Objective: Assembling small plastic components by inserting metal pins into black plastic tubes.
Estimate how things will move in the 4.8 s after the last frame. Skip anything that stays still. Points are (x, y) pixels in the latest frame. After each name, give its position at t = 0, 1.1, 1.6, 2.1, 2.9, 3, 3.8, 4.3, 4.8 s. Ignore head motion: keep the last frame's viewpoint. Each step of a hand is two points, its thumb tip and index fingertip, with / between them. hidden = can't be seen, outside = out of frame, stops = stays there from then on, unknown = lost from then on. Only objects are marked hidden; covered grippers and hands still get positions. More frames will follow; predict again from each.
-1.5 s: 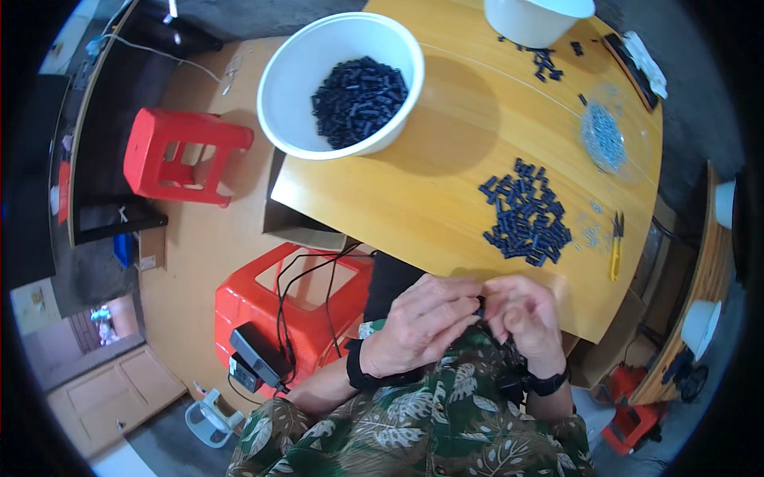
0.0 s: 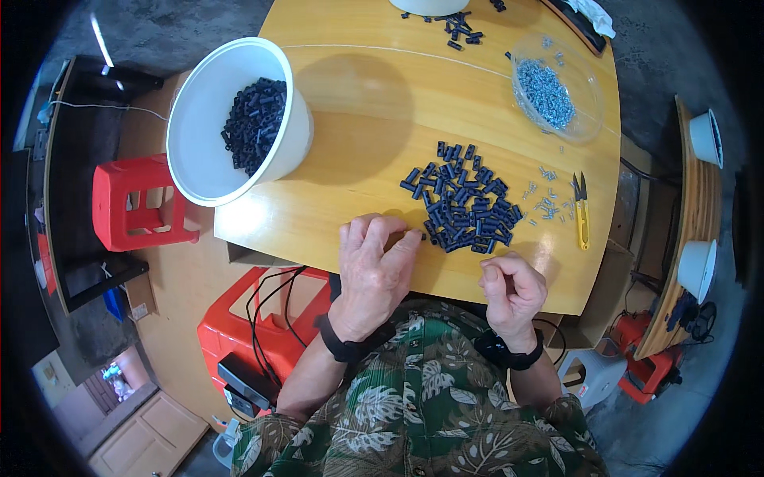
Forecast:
black plastic tube: hidden (442, 303) hidden hidden (421, 281) (422, 281) (429, 288) (431, 288) (440, 306)
small metal pin: hidden hidden hidden hidden hidden hidden hidden (517, 213) (499, 283)
left hand: (409, 246)/(417, 232) (437, 317)/(436, 288) (427, 308)/(434, 291) (429, 297)/(435, 284) (412, 287)/(413, 277) (413, 288)/(413, 278) (420, 293)/(423, 285) (420, 294)/(426, 285) (432, 309)/(435, 297)
right hand: (484, 266)/(485, 268) (457, 290)/(445, 302) (436, 303)/(444, 299) (445, 291)/(447, 292) (463, 187)/(465, 188) (467, 187)/(469, 188) (528, 227)/(533, 218) (523, 224)/(528, 217) (502, 282)/(499, 276)

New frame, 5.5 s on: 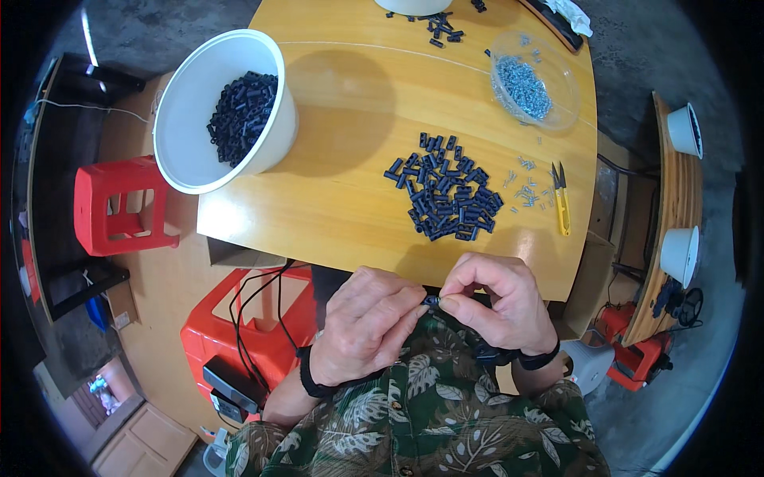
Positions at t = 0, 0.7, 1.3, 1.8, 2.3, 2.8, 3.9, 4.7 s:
black plastic tube: (429, 301) (434, 309) (412, 281) (411, 275) (420, 283) (430, 300) (427, 293) (434, 297)
black plastic insert piece: hidden hidden hidden hidden (463, 248) (451, 296) (437, 293) (440, 297)
left hand: (417, 310)/(420, 293) (422, 314)/(426, 300) (406, 288)/(405, 276) (405, 283)/(404, 271) (413, 291)/(413, 278) (424, 309)/(421, 295) (411, 301)/(417, 289) (425, 309)/(427, 296)
right hand: (444, 302)/(450, 297) (441, 310)/(448, 303) (451, 185)/(455, 184) (441, 176)/(448, 178) (470, 244)/(470, 245) (462, 298)/(456, 289) (445, 294)/(442, 291) (446, 298)/(443, 293)

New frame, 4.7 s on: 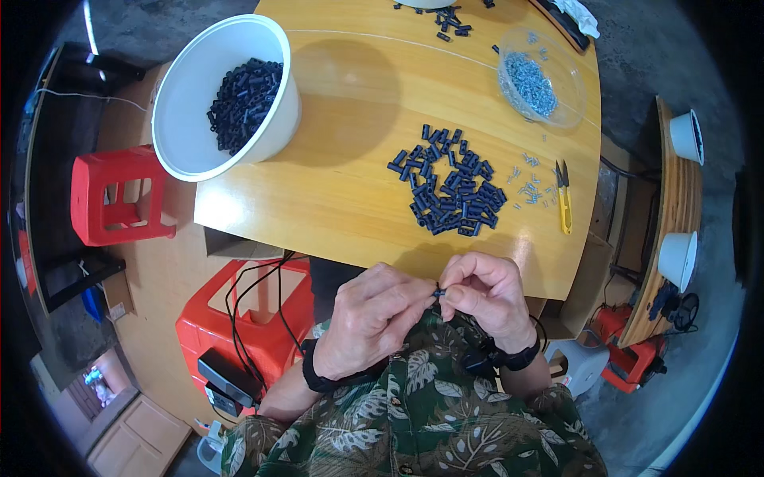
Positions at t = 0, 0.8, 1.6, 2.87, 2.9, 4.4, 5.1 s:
left hand: (426, 305)/(429, 291) (429, 304)/(432, 290) (429, 325)/(437, 302) (213, 257)/(210, 245) (213, 257)/(210, 245) (401, 297)/(402, 283) (401, 283)/(411, 269)
right hand: (448, 294)/(445, 288) (445, 300)/(445, 288) (435, 332)/(413, 299) (491, 249)/(486, 249) (490, 250)/(485, 250) (430, 308)/(440, 286) (418, 301)/(434, 285)

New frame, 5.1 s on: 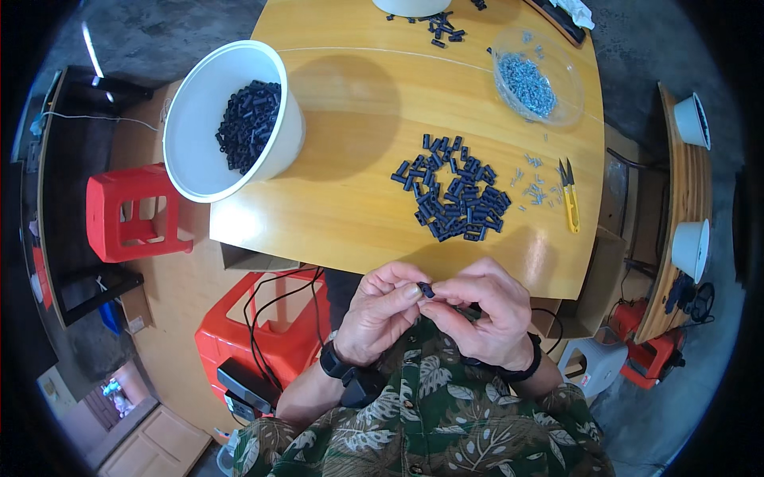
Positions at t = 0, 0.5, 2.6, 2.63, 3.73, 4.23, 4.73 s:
black plastic tube: (426, 290) (435, 288) (432, 282) (434, 284) (451, 307) (452, 315) (444, 300)
small metal pin: hidden hidden (510, 237) (509, 244) (459, 307) hidden hidden
left hand: (408, 289)/(418, 276) (424, 306)/(421, 276) (427, 288)/(427, 279) (426, 290)/(427, 281) (438, 316)/(442, 301) (438, 320)/(443, 306) (434, 310)/(436, 298)
right hand: (425, 307)/(439, 290) (441, 289)/(447, 284) (513, 235)/(517, 232) (511, 245)/(514, 242) (469, 307)/(475, 295) (469, 317)/(471, 291) (447, 305)/(448, 298)

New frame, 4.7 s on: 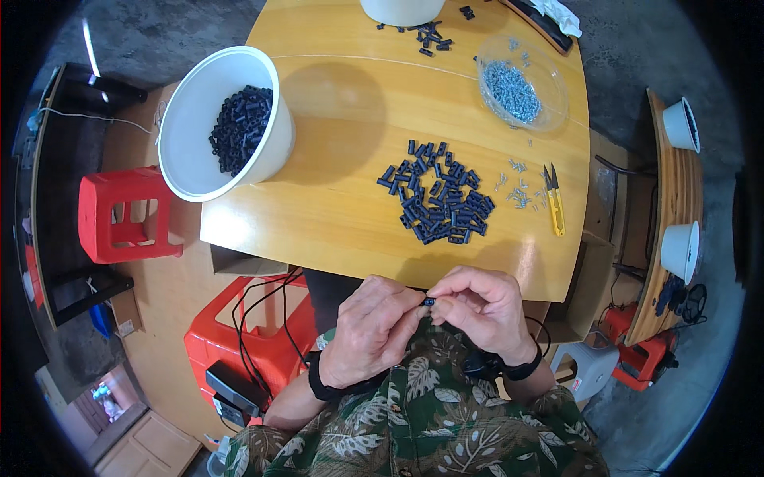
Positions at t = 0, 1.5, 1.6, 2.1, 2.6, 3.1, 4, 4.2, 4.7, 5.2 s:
black plastic tube: (429, 302) (398, 264) (398, 265) (399, 265) (397, 264) (414, 293) (423, 307) stops
black plastic insert piece: hidden hidden hidden hidden hidden (446, 281) (436, 307) stops
left hand: (420, 312)/(421, 299) (395, 273)/(390, 265) (396, 273)/(391, 265) (397, 273)/(391, 265) (395, 272)/(391, 267) (408, 299)/(406, 288) (409, 312)/(412, 302) (407, 310)/(415, 299) (412, 310)/(413, 295) (417, 317)/(417, 304)
right hand: (432, 306)/(433, 299) (444, 188)/(437, 174) (437, 187)/(431, 176) (433, 184)/(426, 173) (439, 189)/(439, 180) (451, 282)/(444, 268) (445, 315)/(441, 302) (440, 314)/(439, 303) (439, 305)/(438, 295) (439, 308)/(439, 302)

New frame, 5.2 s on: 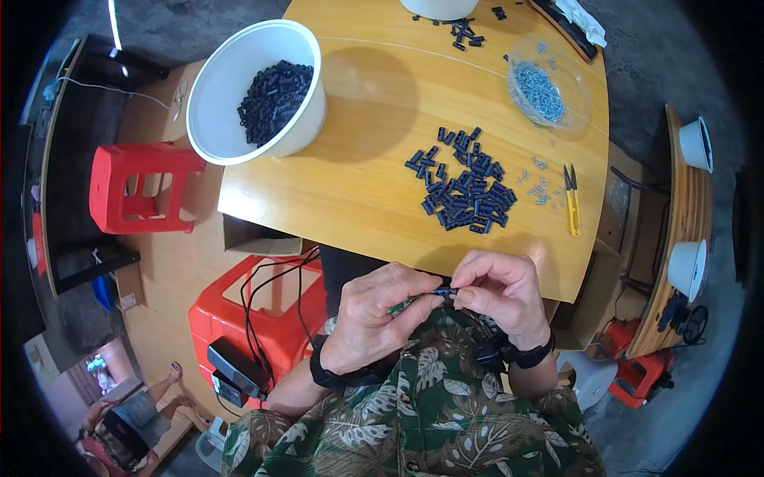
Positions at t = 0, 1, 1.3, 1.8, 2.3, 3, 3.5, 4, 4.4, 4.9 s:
black plastic tube: (442, 291) (441, 284) (441, 276) (446, 276) (457, 266) (465, 273) (463, 279) (455, 283) (446, 295) hidden
black plastic insert piece: (454, 291) (449, 282) (450, 270) (453, 271) (466, 264) (472, 272) hidden hidden hidden hidden
left hand: (434, 302)/(436, 288) (433, 297)/(434, 281) (439, 289)/(439, 273) (441, 284)/(441, 272) (452, 275)/(453, 261) (458, 283)/(463, 268) (451, 288)/(458, 274) (446, 296)/(449, 276) (443, 305)/(447, 286) (443, 312)/(452, 293)
right hand: (458, 294)/(458, 287) (453, 283)/(449, 276) (455, 270)/(452, 265) (455, 273)/(455, 268) (471, 267)/(469, 263) (477, 276)/(478, 272) (469, 280)/(470, 276) (471, 280)/(459, 268) (448, 303)/(433, 287) (450, 315)/(420, 282)

